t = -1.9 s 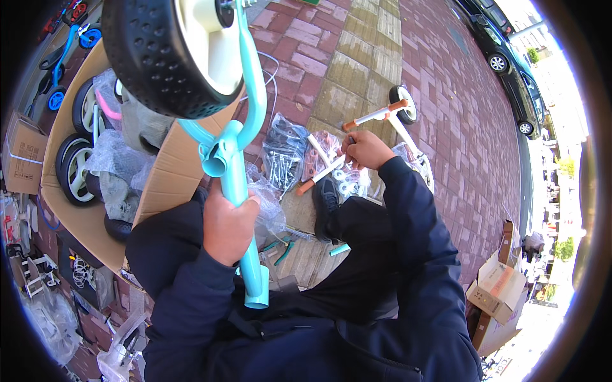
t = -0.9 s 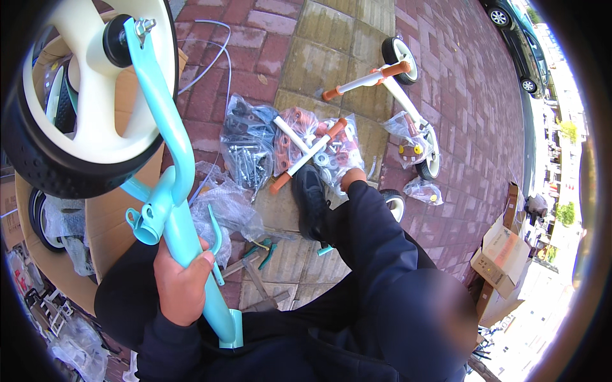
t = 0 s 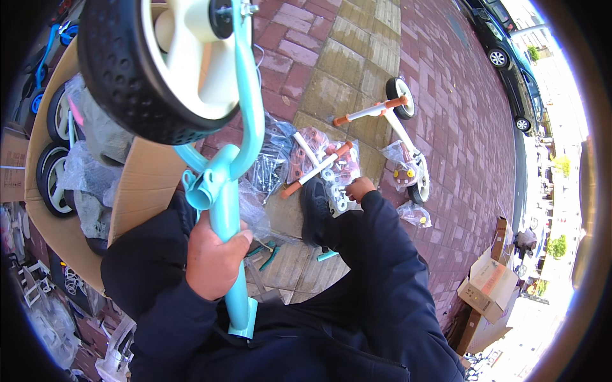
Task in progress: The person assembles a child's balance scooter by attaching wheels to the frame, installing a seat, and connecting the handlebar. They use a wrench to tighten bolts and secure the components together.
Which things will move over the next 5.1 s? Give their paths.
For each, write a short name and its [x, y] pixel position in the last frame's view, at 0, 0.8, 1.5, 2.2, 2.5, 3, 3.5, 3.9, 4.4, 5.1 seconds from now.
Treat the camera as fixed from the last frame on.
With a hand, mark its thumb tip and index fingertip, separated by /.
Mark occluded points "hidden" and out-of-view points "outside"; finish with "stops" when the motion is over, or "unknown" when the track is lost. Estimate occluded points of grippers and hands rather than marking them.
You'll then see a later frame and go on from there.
teal bike frame with wheel: [222, 177] [277, 204] [204, 254] [195, 251] [197, 252] [200, 255] stops
L-shaped metal wrench: hidden [318, 268] [257, 336] [259, 284] hidden hidden hidden [265, 278] [264, 282] [263, 287]
left hand: [245, 234]/[238, 222] [279, 271]/[265, 236] [199, 302]/[173, 267] [192, 300]/[166, 261] [193, 300]/[167, 262] [197, 300]/[167, 266] stops
right hand: [344, 188]/[348, 192] [319, 274]/[305, 262] [253, 338]/[247, 338] [253, 286]/[245, 267] [251, 278]/[244, 266] [257, 270]/[248, 260] [257, 270]/[252, 264] [259, 265]/[253, 254] [261, 258]/[252, 261] [262, 267]/[252, 265]

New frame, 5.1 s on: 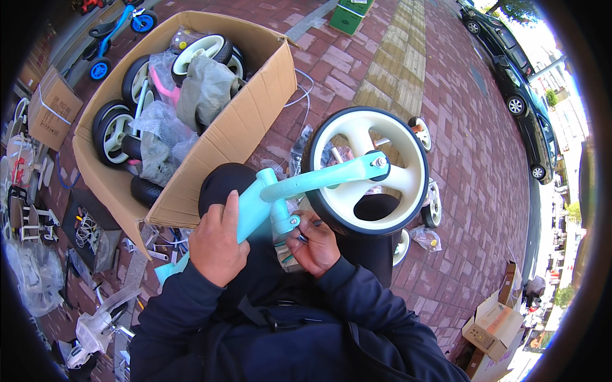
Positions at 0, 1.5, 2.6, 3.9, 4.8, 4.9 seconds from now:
teal bike frame with wheel: [262, 195] [256, 141] [286, 139] stops
L-shaped metal wrench: [301, 237] [337, 209] [308, 169] [308, 180] [284, 189] [287, 187]
left hand: [237, 240]/[234, 192] [267, 156]/[274, 164] [296, 151]/[281, 171] [295, 153]/[279, 165] [294, 153]/[286, 153] [294, 154]/[286, 150]
right hand: [305, 216]/[296, 216] [330, 208]/[317, 208] [307, 171]/[306, 160] [314, 173]/[318, 167] [290, 180]/[293, 178] [292, 181]/[298, 178]

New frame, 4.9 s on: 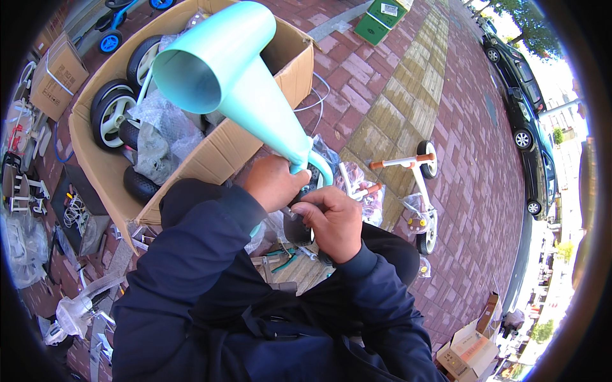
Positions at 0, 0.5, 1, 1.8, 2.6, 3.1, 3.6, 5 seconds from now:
teal bike frame with wheel: [296, 150] [299, 150] [299, 153] [297, 152] [300, 156] [296, 155] [293, 152] [283, 141]
L-shaped metal wrench: [294, 208] [327, 190] [319, 194] [315, 192] [319, 193] [320, 196] [308, 196] [303, 182]
left hand: [305, 173]/[296, 165] [308, 171]/[296, 179] [306, 176]/[291, 186] [304, 174]/[292, 181] [305, 178]/[292, 187] [303, 178]/[291, 183] [299, 176]/[287, 183] [292, 164]/[279, 175]
right hand: [300, 203]/[306, 201] [340, 175]/[337, 186] [325, 182]/[327, 189] [314, 200]/[320, 191] [310, 200]/[324, 208] [326, 195]/[338, 198] unknown

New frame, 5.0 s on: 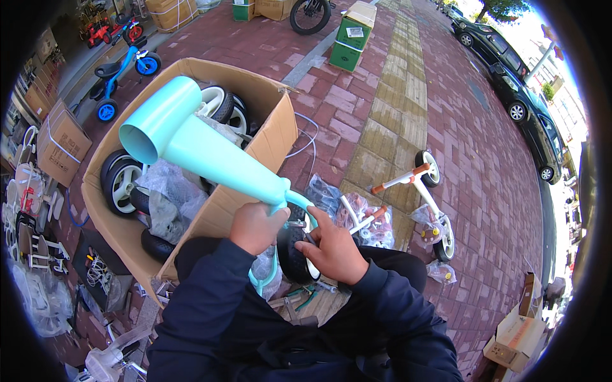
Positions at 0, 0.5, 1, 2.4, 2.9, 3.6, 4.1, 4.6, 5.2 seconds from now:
teal bike frame with wheel: [275, 191] [285, 194] [291, 200] [287, 198] [296, 206] [293, 206] [299, 208] [311, 199] [318, 205]
L-shaped metal wrench: [300, 224] [309, 229] [314, 234] [311, 235] hidden hidden hidden [325, 238] [334, 243]
left hand: [287, 210]/[279, 222] [291, 215]/[281, 223] [298, 219]/[286, 225] [293, 216]/[280, 219] [300, 227]/[286, 235] [290, 223]/[274, 229] [302, 219]/[281, 231] [313, 196]/[320, 203] [323, 209]/[322, 209]
right hand: [302, 245]/[308, 218] [311, 237]/[317, 242] [315, 217]/[320, 221] [313, 237]/[316, 239] [305, 236]/[310, 227] [296, 259]/[310, 268] [307, 235]/[313, 254] [315, 248]/[316, 227] [333, 218]/[335, 231]

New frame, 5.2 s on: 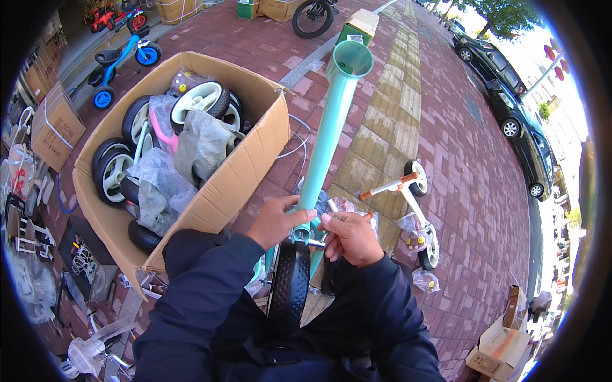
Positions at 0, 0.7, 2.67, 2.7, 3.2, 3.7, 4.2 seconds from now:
teal bike frame with wheel: [306, 205] [289, 199] [258, 177] [257, 176] [264, 187] [267, 191] [283, 194]
L-shaped metal wrench: [320, 244] [312, 234] [277, 197] [277, 196] [275, 209] [277, 213] [292, 215]
brown seat with black post in plastic bag: [426, 281] [426, 281] [426, 281] [426, 281] [421, 284] [418, 292] [416, 296]
left hand: [311, 210]/[310, 210] [297, 199]/[293, 200] [271, 181]/[249, 160] [270, 180]/[248, 161] [276, 189]/[256, 176] [277, 193]/[260, 183] [294, 195]/[275, 189]
right hand: [321, 219]/[322, 232] [310, 252]/[320, 270] [369, 288]/[371, 294] [375, 287]/[377, 292] [401, 283]/[404, 281] [397, 297]/[397, 299] [396, 299]/[396, 300]

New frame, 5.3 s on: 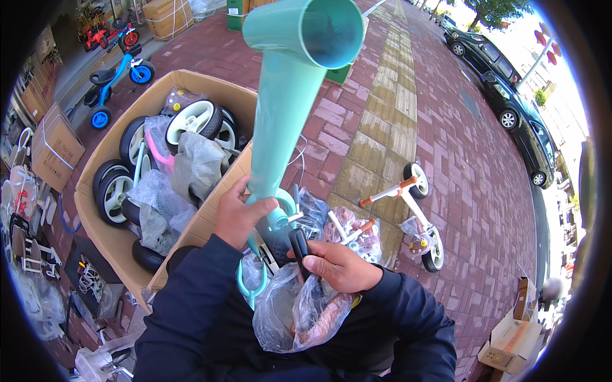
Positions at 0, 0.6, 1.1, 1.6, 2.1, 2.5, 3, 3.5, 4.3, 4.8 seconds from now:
teal bike frame with wheel: [264, 191] [284, 217] [275, 237] [271, 233] [267, 224] [281, 224] [269, 242] [267, 241] [267, 236] [268, 234]
brown seat with black post in plastic bag: [304, 308] [306, 335] [294, 349] [321, 324] [318, 313] [367, 268] [348, 277] [338, 269] [328, 247] [320, 250]
left hand: [275, 201]/[265, 181] [300, 238]/[288, 203] [293, 254]/[277, 221] [289, 248]/[266, 221] [286, 239]/[255, 212] [262, 213]/[279, 228] [245, 234]/[268, 250] [244, 230]/[268, 248] [244, 231]/[267, 243] [243, 230]/[266, 240]
right hand: [305, 260]/[291, 257] [304, 274]/[278, 282] [326, 323]/[312, 296] [329, 337]/[328, 301] [325, 323]/[323, 286] [380, 270]/[377, 240] [356, 284]/[359, 256] [347, 262]/[349, 245] [332, 248]/[338, 223] [324, 252]/[323, 221]

